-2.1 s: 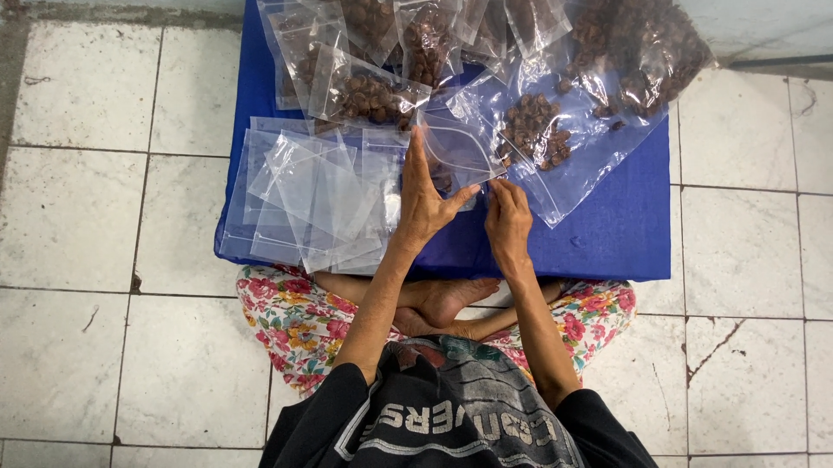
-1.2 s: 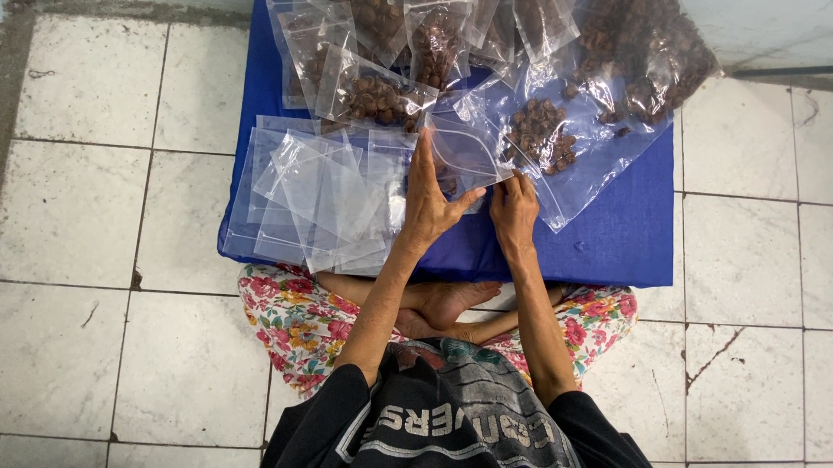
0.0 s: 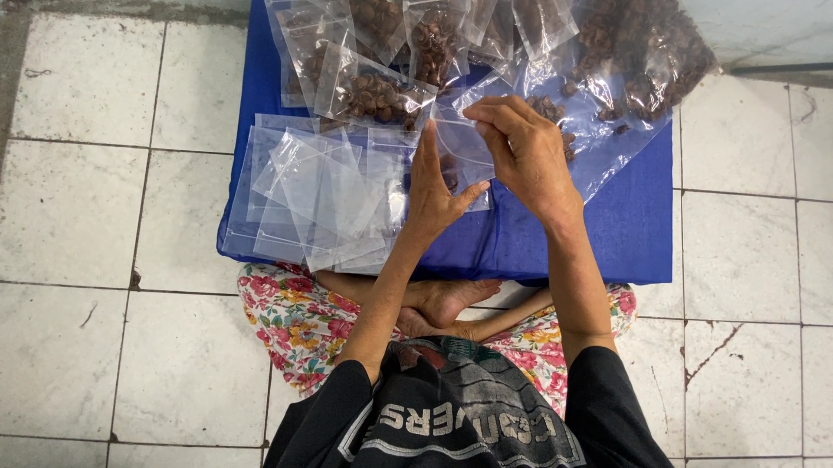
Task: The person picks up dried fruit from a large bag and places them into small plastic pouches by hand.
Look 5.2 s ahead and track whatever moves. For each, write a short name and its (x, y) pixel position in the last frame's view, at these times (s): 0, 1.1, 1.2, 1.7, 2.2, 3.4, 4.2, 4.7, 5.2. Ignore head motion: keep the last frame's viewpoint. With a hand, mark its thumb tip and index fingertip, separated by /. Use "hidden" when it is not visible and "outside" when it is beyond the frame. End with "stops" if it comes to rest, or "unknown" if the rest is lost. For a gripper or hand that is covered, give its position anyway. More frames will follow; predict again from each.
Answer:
right hand: (480, 122)/(468, 114) (530, 117)/(555, 108) (520, 113)/(540, 100) (505, 139)/(525, 112) (512, 183)/(517, 164) (516, 174)/(517, 168) (558, 175)/(552, 166) (523, 147)/(507, 129) (515, 201)/(511, 187)

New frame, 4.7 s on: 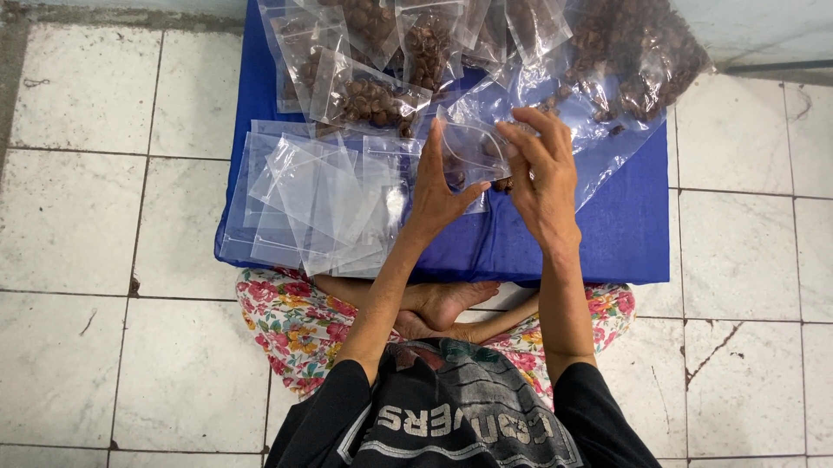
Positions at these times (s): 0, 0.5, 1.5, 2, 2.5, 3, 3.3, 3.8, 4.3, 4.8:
small clear zip pouch: (467, 151) (466, 150) (466, 152) (467, 152) (467, 151) (472, 142) (478, 134) (475, 132) (464, 128) (467, 127)
brown dried fruit piece: hidden hidden (501, 185) (542, 165) hidden hidden hidden hidden hidden hidden
left hand: (490, 185)/(435, 122) (488, 182)/(432, 123) (488, 184)/(432, 124) (488, 182)/(432, 123) (488, 184)/(435, 123) (493, 191)/(428, 123) (436, 158)/(428, 143) (443, 157)/(442, 148) (427, 156)/(435, 148) (429, 158)/(436, 149)
right hand: (516, 144)/(498, 126) (511, 199)/(506, 185) (498, 192)/(507, 188) (539, 174)/(549, 157) (503, 145)/(500, 110) (520, 152)/(520, 151) (538, 144)/(538, 147) (549, 149)/(553, 137) (511, 194)/(515, 179) (510, 184)/(502, 157)

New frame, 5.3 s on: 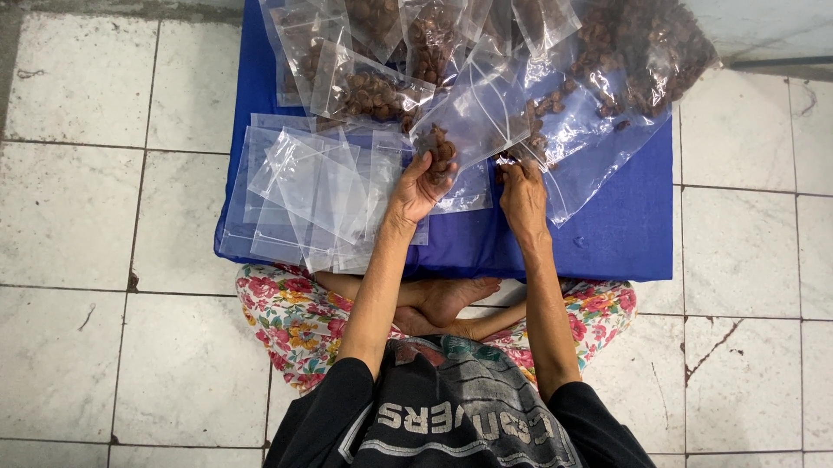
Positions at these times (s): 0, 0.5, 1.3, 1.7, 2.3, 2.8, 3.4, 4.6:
small clear zip pouch: (470, 124) (470, 124) (476, 125) (481, 128) (482, 133) (479, 134) (489, 160) (493, 172)
small handful of dried fruit: (508, 165) (507, 169) (568, 120) (549, 127) (520, 138) hidden hidden hidden
left hand: (430, 155)/(438, 146) (431, 156)/(440, 145) (433, 158)/(440, 148) (438, 160)/(446, 148) (442, 164)/(454, 147) (436, 162)/(441, 147) (449, 169)/(454, 158) (445, 169)/(461, 152)
right hand: (506, 175)/(503, 166) (500, 179)/(501, 168) (572, 122)/(572, 111) (541, 117)/(531, 102) (540, 118)/(536, 73) (528, 155)/(532, 126) (524, 182)/(517, 182) (537, 188)/(527, 183)

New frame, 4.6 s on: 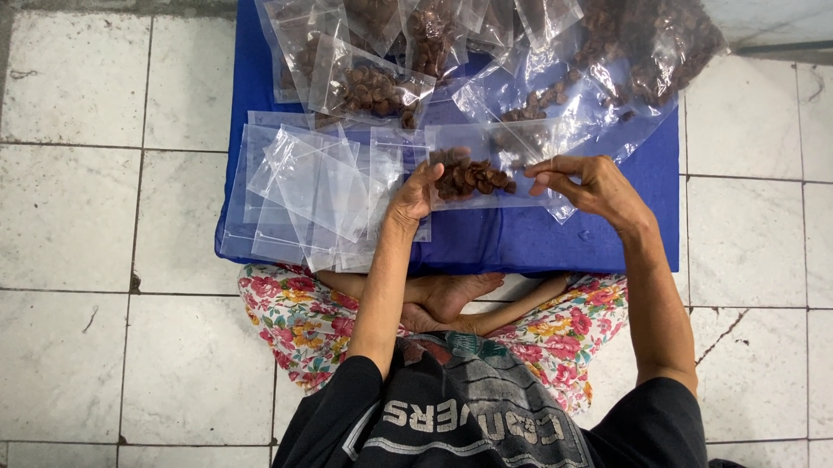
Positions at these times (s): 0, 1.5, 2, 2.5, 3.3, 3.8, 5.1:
small clear zip pouch: (492, 166) (476, 123) (477, 122) (477, 122) (482, 128) stops
small handful of dried fruit: hidden (518, 166) (528, 177) (540, 187) (552, 113) (555, 115) (532, 96)
left hand: (443, 164)/(459, 146) (425, 157)/(438, 148) (428, 155)/(440, 145) (428, 154)/(441, 147) (428, 161)/(442, 147) stops
right hand: (537, 183)/(527, 178) (513, 169)/(518, 149) (512, 174)/(524, 160) (543, 195)/(552, 179) (554, 123)/(538, 85) (561, 115)/(544, 69) (558, 92)/(533, 37)

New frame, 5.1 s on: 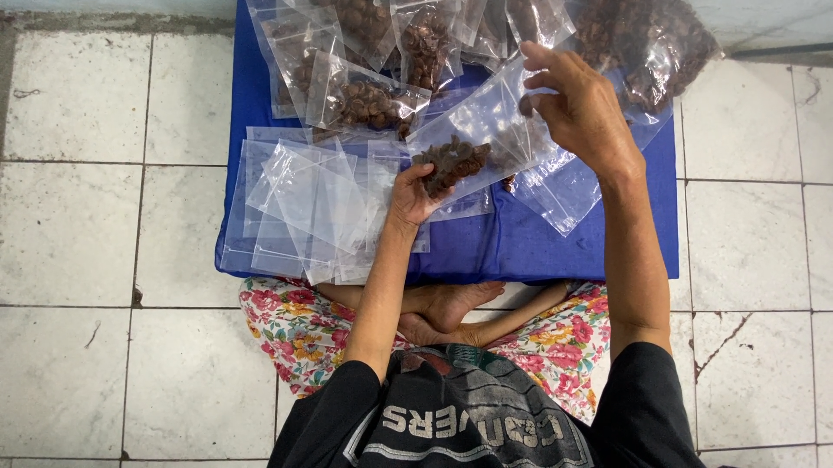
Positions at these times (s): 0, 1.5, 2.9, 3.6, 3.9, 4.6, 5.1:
small clear zip pouch: (484, 135) (469, 131) (544, 121) (547, 122) (553, 143) (568, 157) (539, 111)
left hand: (432, 167)/(444, 159) (420, 167)/(437, 154) (486, 148)/(517, 137) (482, 151)/(505, 137) (489, 153)/(512, 136) (504, 157)/(527, 154) (482, 129)/(510, 104)
right hand: (552, 101)/(525, 49) (531, 141)/(567, 116) (551, 136)/(562, 120) (562, 157)/(608, 148) (561, 145)/(604, 126) (572, 146)/(624, 132) (545, 162)/(585, 150)

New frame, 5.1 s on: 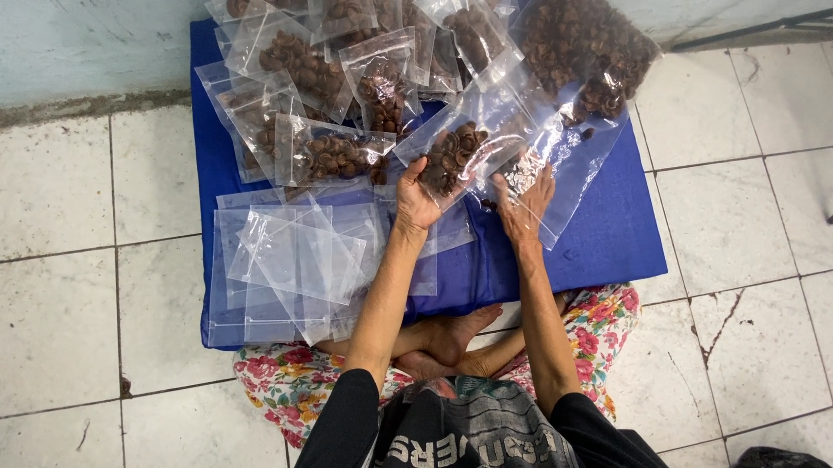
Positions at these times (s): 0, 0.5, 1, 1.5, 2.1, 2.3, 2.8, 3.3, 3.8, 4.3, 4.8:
small clear zip pouch: (475, 135) (499, 187) (502, 158) (508, 157) (498, 159) (497, 165) (488, 164) (485, 168) (480, 167) (488, 151) (457, 162)
left hand: (425, 160)/(447, 133) (444, 175)/(466, 171) (442, 164)/(459, 160) (447, 159)/(460, 157) (451, 151)/(461, 152) (442, 158)/(461, 151) (436, 162)/(456, 157) (433, 168)/(454, 159) (425, 169)/(439, 162) (471, 204)/(422, 124) (484, 200)/(421, 132)
right hand: (493, 179)/(529, 161) (488, 152)/(542, 134) (537, 124)/(561, 107) (578, 61)/(613, 58) (500, 83)/(511, 87) (489, 119)/(501, 114) (465, 203)/(487, 171) (503, 231)/(504, 233) (533, 166)/(549, 135) (525, 158)/(543, 122) (485, 175)/(501, 130)

